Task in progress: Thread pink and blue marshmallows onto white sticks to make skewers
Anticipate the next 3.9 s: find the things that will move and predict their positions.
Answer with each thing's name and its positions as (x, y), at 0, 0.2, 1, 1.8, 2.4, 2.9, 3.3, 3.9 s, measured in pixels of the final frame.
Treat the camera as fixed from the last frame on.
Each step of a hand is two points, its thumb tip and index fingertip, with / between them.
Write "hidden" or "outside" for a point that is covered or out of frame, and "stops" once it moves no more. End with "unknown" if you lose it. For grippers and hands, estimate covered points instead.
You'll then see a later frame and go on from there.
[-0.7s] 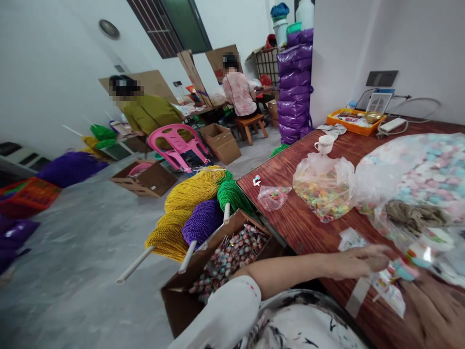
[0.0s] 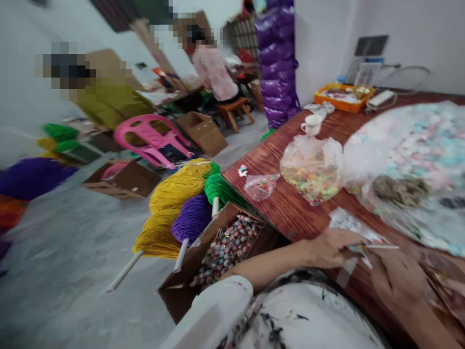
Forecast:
marshmallow skewer on white stick: (363, 248) (347, 255) hidden hidden hidden hidden hidden hidden
left hand: (361, 260)/(368, 249) (333, 244)/(342, 245) (372, 263)/(370, 259) (374, 240)/(374, 240) (378, 245)/(374, 249) (370, 247)/(374, 250) (371, 247)/(368, 251) (369, 242)/(361, 243)
right hand: (367, 255)/(364, 254) (343, 254)/(346, 261) (431, 285)/(430, 287) outside outside outside/(463, 262) outside outside

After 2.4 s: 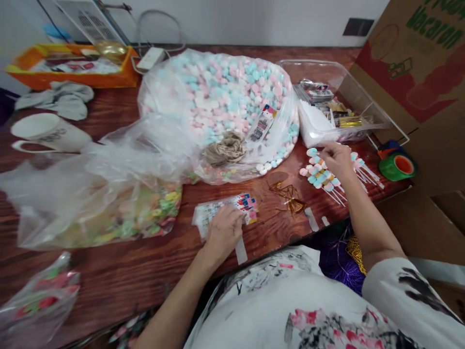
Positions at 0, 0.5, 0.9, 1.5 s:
pink and blue marshmallow skewer: (320, 155) (300, 161) (304, 158) (293, 169)
left hand: (242, 217)/(245, 220) (242, 222)/(247, 219) (242, 222)/(243, 226) (237, 221)/(234, 227)
right hand: (318, 154)/(314, 151) (290, 177)/(283, 176) (294, 171)/(291, 170) (297, 168)/(295, 169)

